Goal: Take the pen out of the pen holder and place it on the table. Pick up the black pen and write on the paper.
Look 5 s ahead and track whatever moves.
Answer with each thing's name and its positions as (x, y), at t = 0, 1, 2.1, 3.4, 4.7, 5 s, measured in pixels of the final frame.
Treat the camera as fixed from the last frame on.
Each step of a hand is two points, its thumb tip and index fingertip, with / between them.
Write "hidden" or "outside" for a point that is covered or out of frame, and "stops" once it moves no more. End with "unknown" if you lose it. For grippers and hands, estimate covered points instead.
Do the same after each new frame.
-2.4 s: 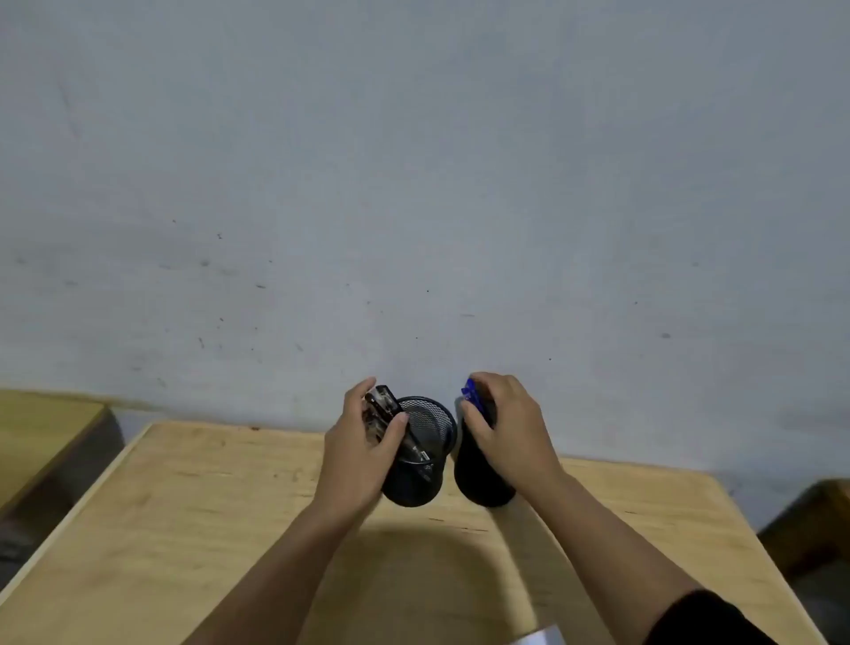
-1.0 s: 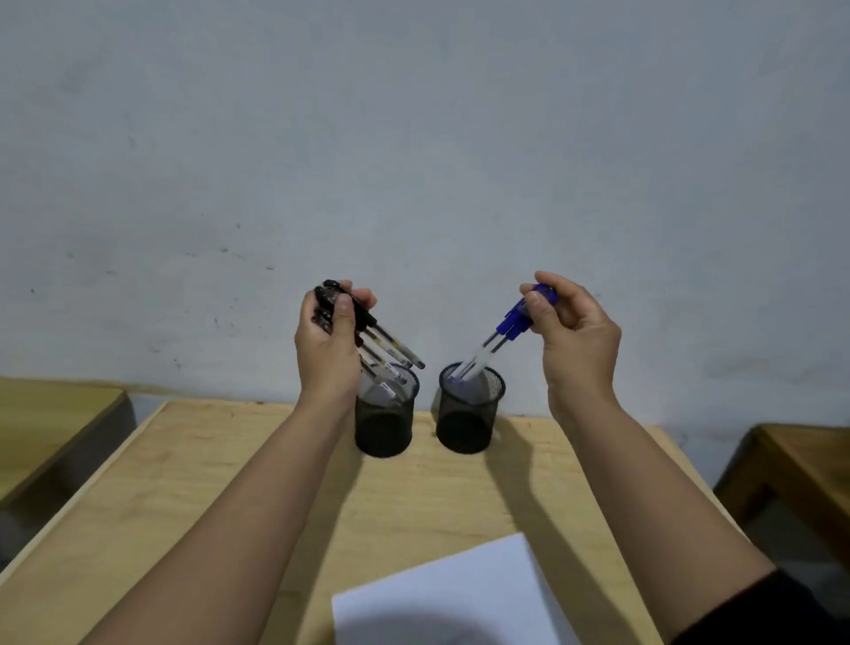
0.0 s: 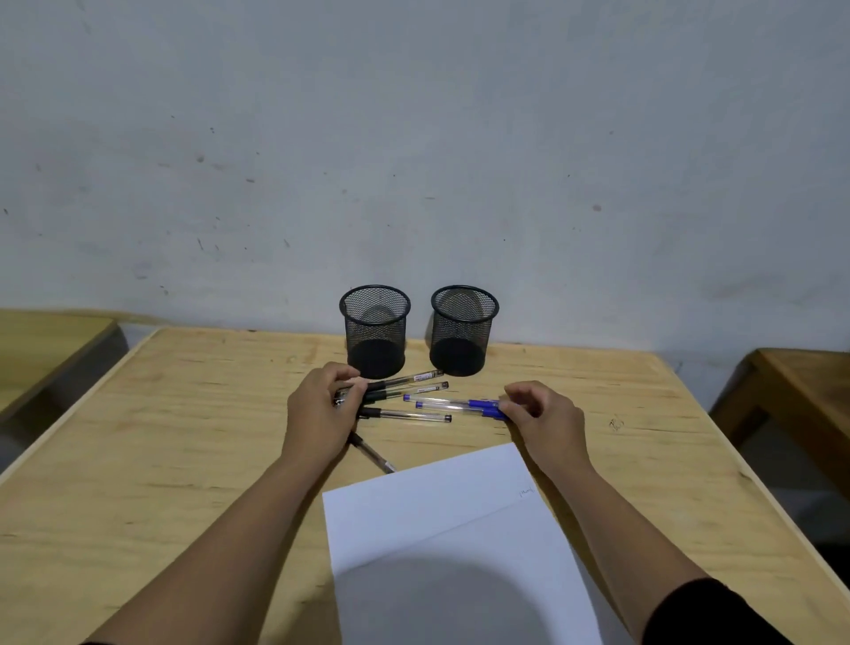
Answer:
black gel pen: (369, 452) (380, 397) (489, 438) (415, 492) (412, 501) (414, 500)
white sheet of paper: (458, 559) (458, 559) (458, 559) (528, 600) outside outside
clear pen cap with black clip: hidden (321, 411) (347, 447) (348, 454) stops
left hand: (361, 381)/(360, 376) (358, 411)/(354, 403) (359, 454)/(364, 447) (346, 560)/(344, 556) stops
right hand: (503, 399)/(505, 387) (386, 400)/(384, 392) (454, 424)/(441, 437) (368, 503)/(359, 521) (370, 521)/(364, 539) (372, 520)/(366, 538)

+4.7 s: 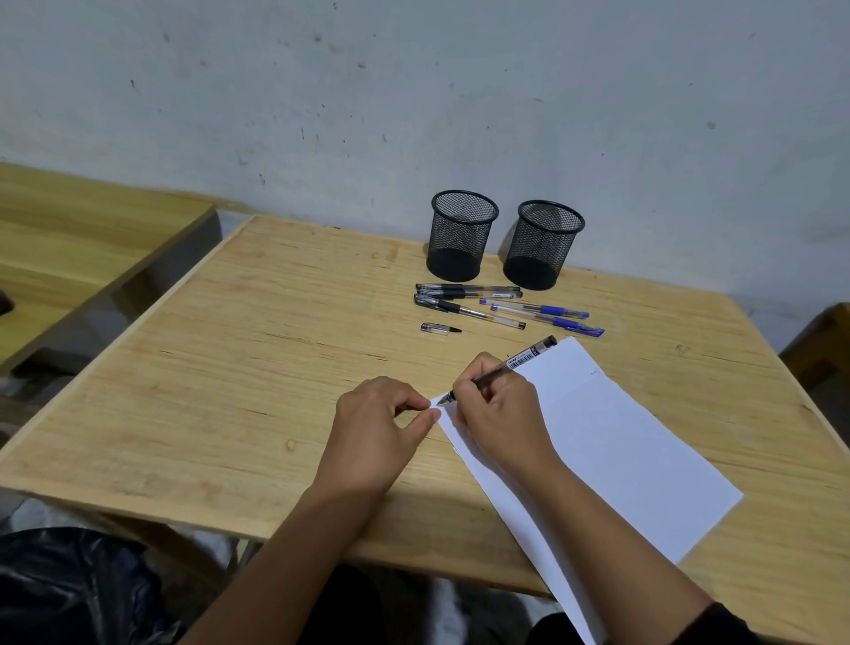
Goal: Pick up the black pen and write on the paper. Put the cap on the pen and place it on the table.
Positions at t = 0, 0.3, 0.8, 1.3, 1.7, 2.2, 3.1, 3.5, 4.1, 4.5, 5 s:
black gel pen: (498, 370) (501, 369) (530, 358) (582, 358) (571, 315) (580, 315) (541, 358) (647, 364) outside outside hidden
clear pen cap with black clip: (440, 328) (440, 328) (440, 328) (440, 326) (467, 305) (495, 315) (508, 291) (660, 283) outside outside hidden
left hand: (435, 406)/(431, 400) (435, 408)/(431, 402) (437, 378)/(435, 358) (432, 324)/(432, 320) (447, 308)/(464, 311) (482, 317)/(500, 315) (499, 265)/(534, 258) (571, 292)/(550, 264) outside outside outside
right hand: (459, 382)/(453, 395) (461, 381)/(456, 394) (486, 356)/(477, 363) (547, 343)/(541, 353) (532, 308)/(534, 310) (543, 305)/(548, 312) (516, 333)/(512, 316) (641, 336)/(635, 331) outside outside outside

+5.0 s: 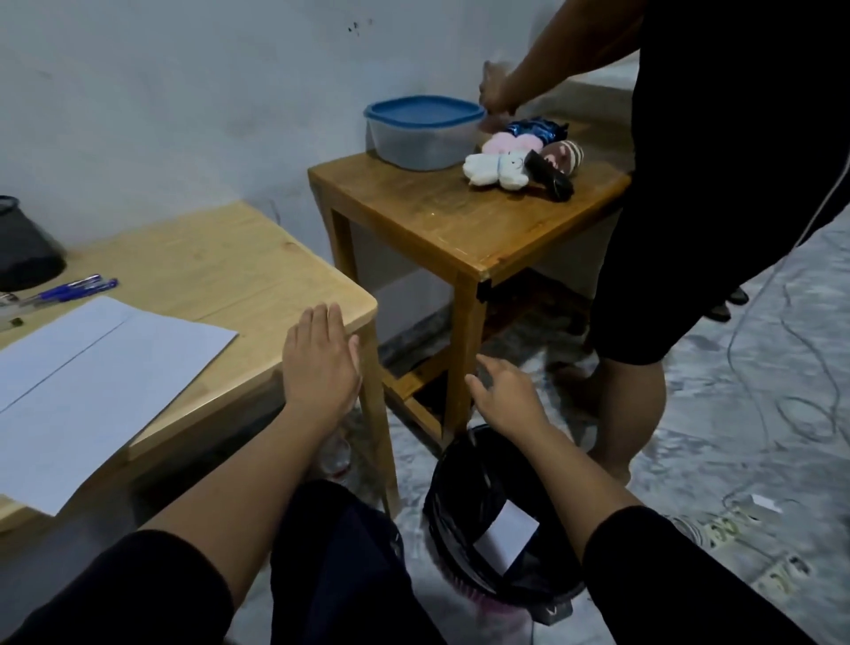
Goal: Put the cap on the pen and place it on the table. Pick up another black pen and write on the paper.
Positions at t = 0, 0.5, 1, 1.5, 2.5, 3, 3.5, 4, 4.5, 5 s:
black gel pen: outside outside outside outside outside outside (0, 310) outside outside outside
left hand: (354, 333)/(332, 303) (268, 257)/(249, 261) outside outside outside outside outside outside outside outside
right hand: (465, 374)/(477, 355) (310, 255)/(323, 236) outside outside outside outside outside outside outside outside

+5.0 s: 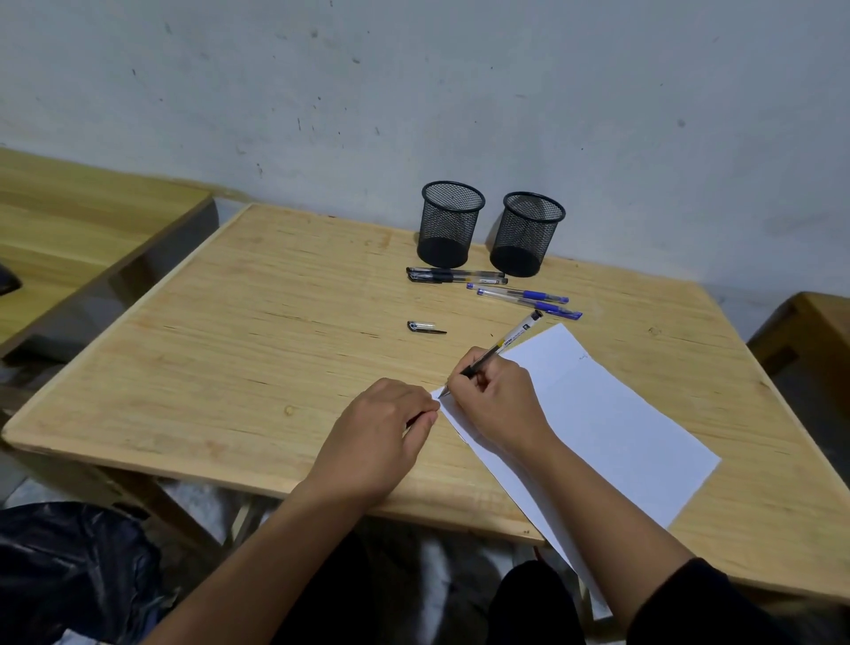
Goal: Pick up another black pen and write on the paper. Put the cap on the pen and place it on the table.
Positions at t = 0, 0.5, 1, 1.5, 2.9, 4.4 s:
black gel pen: (493, 351) (496, 353) (499, 351) (543, 337) (506, 310) (372, 365)
clear pen cap with black clip: (425, 327) (425, 327) (425, 327) (425, 327) (444, 307) (379, 318)
left hand: (430, 415)/(438, 409) (430, 413)/(438, 408) (431, 412)/(437, 407) (422, 343)/(427, 319) (439, 305)/(456, 307) (325, 331)/(314, 307)
right hand: (456, 380)/(451, 390) (458, 379)/(453, 388) (461, 376)/(457, 384) (498, 329)/(491, 331) (492, 300)/(495, 296) (373, 330)/(375, 315)

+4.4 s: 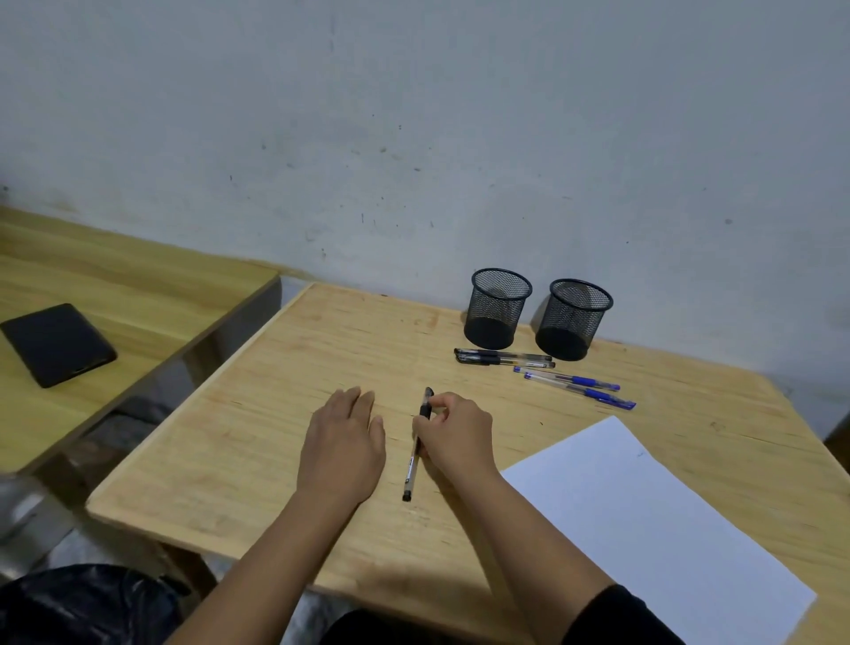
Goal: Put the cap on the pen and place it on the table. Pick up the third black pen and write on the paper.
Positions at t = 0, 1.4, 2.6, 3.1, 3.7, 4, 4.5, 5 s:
black gel pen: (417, 444) (413, 423) stops
black gel pen: (505, 360) (505, 360) (579, 361) (632, 394) (681, 432) (661, 440) (599, 455) (561, 447)
left hand: (377, 413)/(367, 386) (495, 363)/(490, 355) (529, 354)/(540, 352) (565, 387)/(580, 383) (517, 421)/(521, 417) (516, 414)/(517, 394) (495, 498)/(493, 489) (495, 490)/(488, 475)
right hand: (423, 414)/(425, 398) (516, 371)/(521, 350) (559, 358)/(562, 355) (589, 385)/(583, 389) (636, 412)/(631, 415) (620, 424)/(609, 422) (553, 459)/(552, 462) (522, 459)/(517, 470)

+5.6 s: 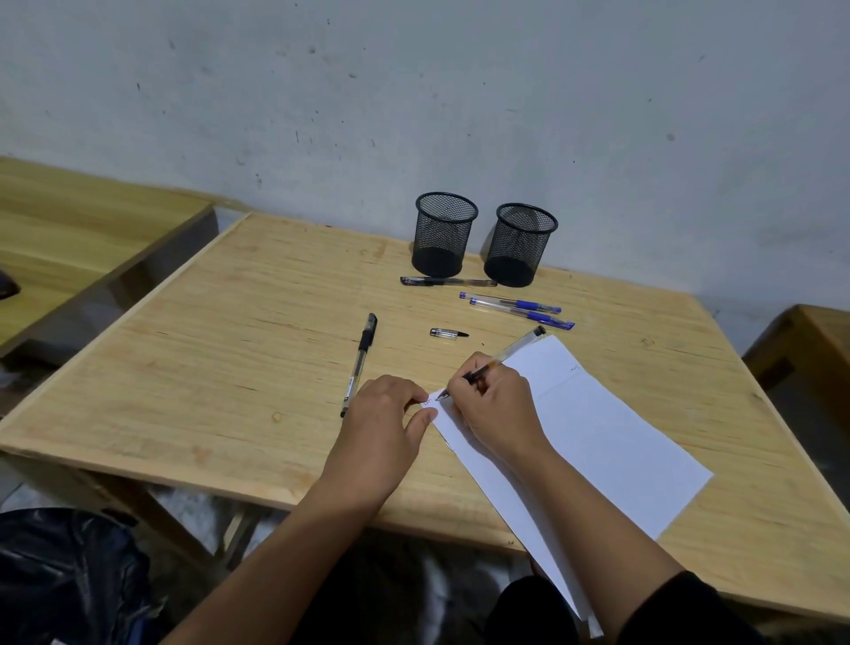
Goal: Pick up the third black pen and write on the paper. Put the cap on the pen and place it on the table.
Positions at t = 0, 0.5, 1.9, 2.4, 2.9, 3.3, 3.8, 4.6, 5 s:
black gel pen: (493, 363) (494, 363) (570, 342) (557, 314) (548, 312) (484, 312) (423, 349) (376, 365) (374, 366)
clear pen cap with black clip: (448, 332) (448, 332) (449, 330) (479, 306) (479, 317) (442, 277) (408, 282) (381, 323) (381, 325)
left hand: (434, 402)/(427, 390) (432, 404)/(426, 390) (448, 324)/(448, 317) (475, 303)/(484, 296) (463, 314)/(487, 311) (433, 266)/(457, 261) (381, 272)/(393, 257) (325, 348)/(321, 330) (330, 336)/(327, 326)
right hand: (455, 379)/(450, 390) (458, 378)/(451, 388) (538, 329)/(533, 331) (527, 309)/(531, 311) (517, 307)/(523, 314) (514, 334)/(510, 342) (417, 327)/(420, 309) (377, 345)/(381, 342) (410, 329)/(411, 322)

